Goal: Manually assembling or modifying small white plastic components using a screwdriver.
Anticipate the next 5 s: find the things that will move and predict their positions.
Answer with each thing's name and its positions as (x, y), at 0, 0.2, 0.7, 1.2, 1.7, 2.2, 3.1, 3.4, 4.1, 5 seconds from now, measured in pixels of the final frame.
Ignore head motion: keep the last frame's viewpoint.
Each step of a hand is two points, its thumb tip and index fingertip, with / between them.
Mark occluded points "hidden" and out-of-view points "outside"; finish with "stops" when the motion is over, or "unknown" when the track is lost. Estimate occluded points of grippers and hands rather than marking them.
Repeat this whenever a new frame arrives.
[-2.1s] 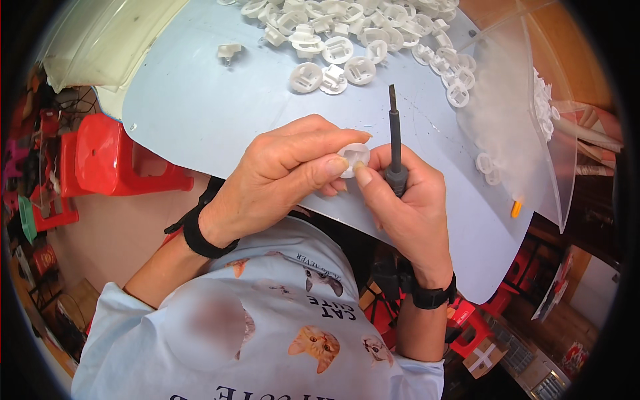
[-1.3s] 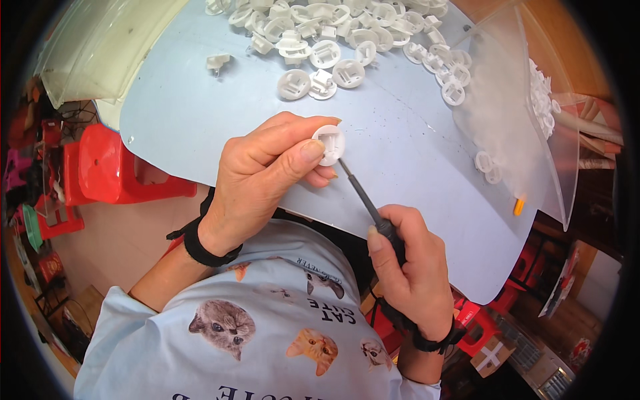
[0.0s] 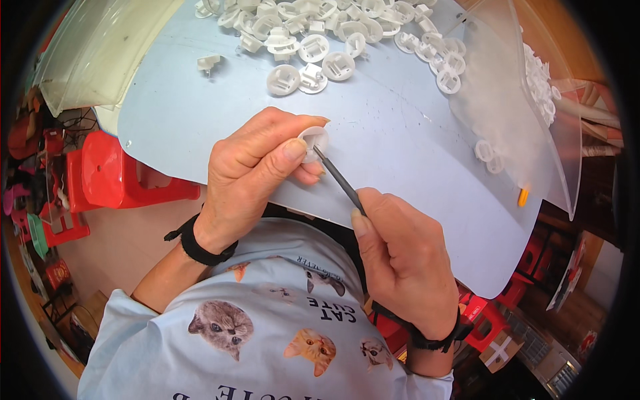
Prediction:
dark grey screwdriver: (351, 195) (352, 195) (389, 199) (387, 201) (360, 196) (360, 202) (444, 141) hidden (354, 55) (390, 137)
round white plastic part: (313, 144) (312, 144) (310, 137) (313, 141) (315, 149) (319, 152) (396, 149) (580, 87) hidden hidden
round white plastic part: (338, 66) (338, 66) (338, 66) (338, 66) (338, 66) (338, 66) (338, 66) (338, 66) (347, 83) (322, 147)
left hand: (301, 144)/(322, 126) (302, 147)/(321, 126) (290, 129)/(314, 114) (291, 131)/(316, 117) (298, 142)/(321, 128) (299, 145)/(321, 132) (292, 146)/(320, 128) (300, 152)/(325, 139) (309, 148)/(327, 122) (300, 150)/(331, 132)
right hand: (361, 226)/(366, 209) (360, 221)/(366, 218) (390, 221)/(392, 205) (389, 227)/(393, 207) (389, 234)/(380, 196) (387, 241)/(382, 202) (418, 165)/(421, 169) (598, 133)/(592, 136) (360, 68)/(369, 68) (344, 150)/(345, 153)

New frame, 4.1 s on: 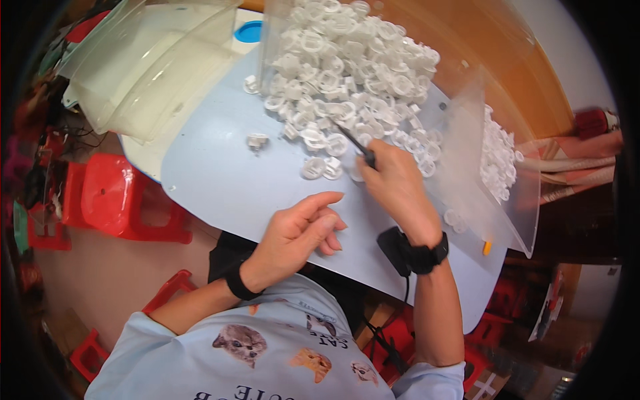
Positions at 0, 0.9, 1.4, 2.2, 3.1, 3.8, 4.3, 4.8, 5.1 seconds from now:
dark grey screwdriver: (362, 149) (385, 214) (385, 221) (371, 225) (376, 225) (362, 234) (348, 239) (353, 237) (339, 248)
round white plastic part: (356, 172) (342, 219) (336, 222) (337, 228) (341, 221) (336, 226) stops
left hand: (330, 218)/(340, 199) (328, 220)/(345, 208) (323, 213)/(342, 214) (331, 219)/(346, 223) (325, 215)/(338, 204) (329, 226)/(343, 215) (333, 224)/(345, 216) (339, 225)/(345, 222) (331, 228)/(343, 225)
right hand: (366, 160)/(371, 159) (355, 222)/(354, 223) (350, 231)/(344, 235) (343, 235)/(345, 233) (346, 233)/(353, 230) (343, 243)/(351, 237) (336, 243)/(347, 240) stops

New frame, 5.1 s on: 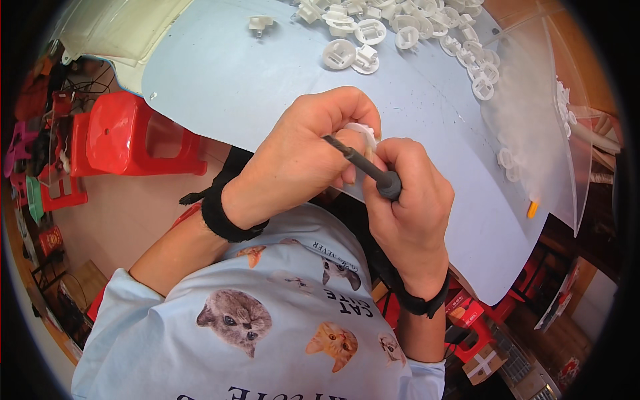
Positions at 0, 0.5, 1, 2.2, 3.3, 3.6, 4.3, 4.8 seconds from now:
dark grey screwdriver: (370, 170) (443, 135) (413, 168) (412, 185) (392, 175) (393, 176) (422, 184) (411, 187)
round white plastic part: (361, 137) (382, 131) (371, 121) (371, 118) (359, 121) (358, 119) (353, 112) (352, 112)
left hand: (359, 138)/(377, 137) (361, 129)/(387, 119) (359, 116)/(380, 100) (359, 116)/(374, 99) (344, 115)/(365, 105) (346, 116)/(367, 105) (337, 98)/(359, 89) (337, 97)/(359, 88)
right hand: (367, 163)/(380, 159) (392, 144)/(396, 148) (405, 193)/(413, 171) (413, 207)/(426, 188) (404, 222)/(406, 184) (398, 216)/(404, 187) (429, 208)/(438, 188) (424, 211)/(430, 191)

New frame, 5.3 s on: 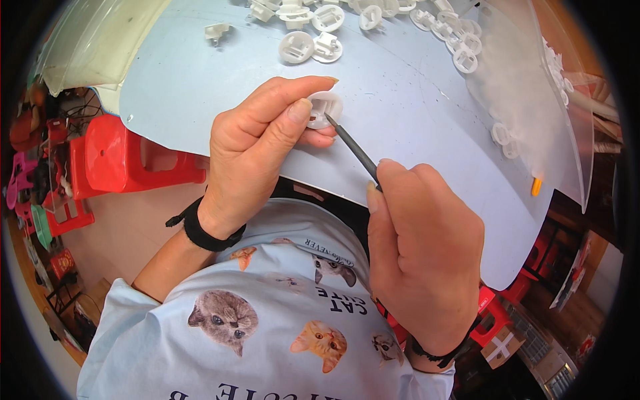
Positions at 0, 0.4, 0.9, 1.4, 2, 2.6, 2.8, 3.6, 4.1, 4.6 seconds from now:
dark grey screwdriver: (366, 163) (413, 155) (474, 115) outside outside outside (448, 28) (437, 79) (421, 104) (417, 104)
round white plastic part: (322, 110) (314, 101) (431, 107) hidden hidden hidden hidden hidden hidden hidden
round white plastic part: hidden hidden hidden hidden hidden hidden hidden (365, 91) (346, 108) (338, 102)
heap of white plastic parts: (350, 7) (350, 7) (350, 7) (350, 7) outside outside outside stops
left hand: (301, 104)/(325, 82) (293, 93)/(319, 76) (313, 126)/(337, 98) (326, 139)/(349, 117) (284, 117)/(281, 54) (319, 85)/(306, 45) (330, 85)/(318, 44) (337, 109)/(350, 71) (322, 99)/(352, 83) (312, 104)/(332, 81)
right hand: (388, 198)/(386, 176) (388, 179)/(411, 164) (462, 124)/(468, 126) outside outside outside (437, 37)/outside (386, 90)/(377, 87) (362, 118)/(359, 117) (352, 119)/(348, 116)

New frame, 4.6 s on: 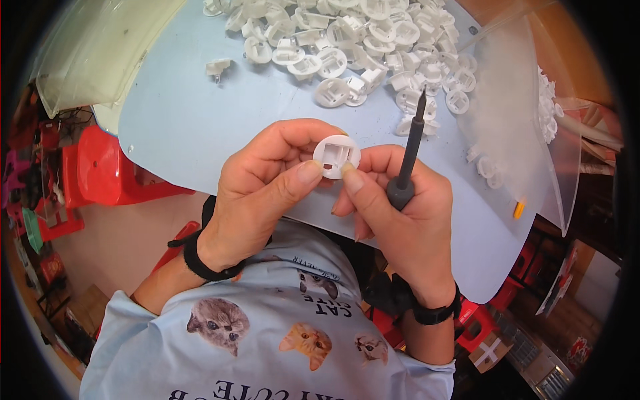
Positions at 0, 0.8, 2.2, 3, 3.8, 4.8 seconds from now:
dark grey screwdriver: (409, 160) (400, 162) (365, 180) (313, 220) (410, 177) (406, 165)
round white plastic part: (337, 157) (333, 161) (335, 171) (329, 171) (343, 188) (334, 160)
left hand: (315, 164)/(332, 133) (314, 178)/(327, 140) (324, 180)/(344, 152) (321, 171)/(340, 164) (325, 192)/(347, 171) (318, 160)/(338, 141)
right hand: (349, 173)/(346, 167) (340, 182)/(340, 172) (348, 197)/(356, 186) (335, 203)/(348, 201) (354, 199)/(348, 194) (362, 183)/(368, 195)

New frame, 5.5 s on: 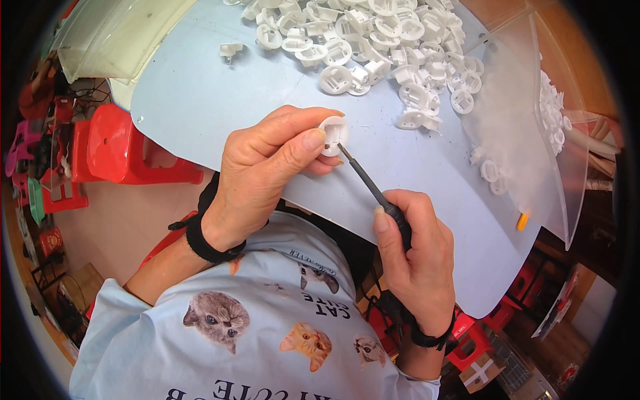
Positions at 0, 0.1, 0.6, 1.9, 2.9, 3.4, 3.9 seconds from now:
dark grey screwdriver: (379, 197) (379, 197) (375, 188) (374, 203) (359, 181) (364, 178) (360, 130)
round white plastic part: (333, 136) (333, 136) (332, 136) (323, 137) (325, 135) (319, 135) (319, 140)
left hand: (317, 134)/(336, 119) (317, 133)/(336, 118) (317, 132)/(336, 119) (303, 133)/(328, 114) (307, 138)/(327, 116) (298, 126)/(324, 111) (294, 125)/(321, 112)
right hand: (381, 216)/(390, 203) (381, 215)/(391, 203) (382, 217)/(388, 194) (383, 238)/(389, 207) (376, 240)/(377, 193) (407, 227)/(395, 195) (342, 163)/(361, 174)

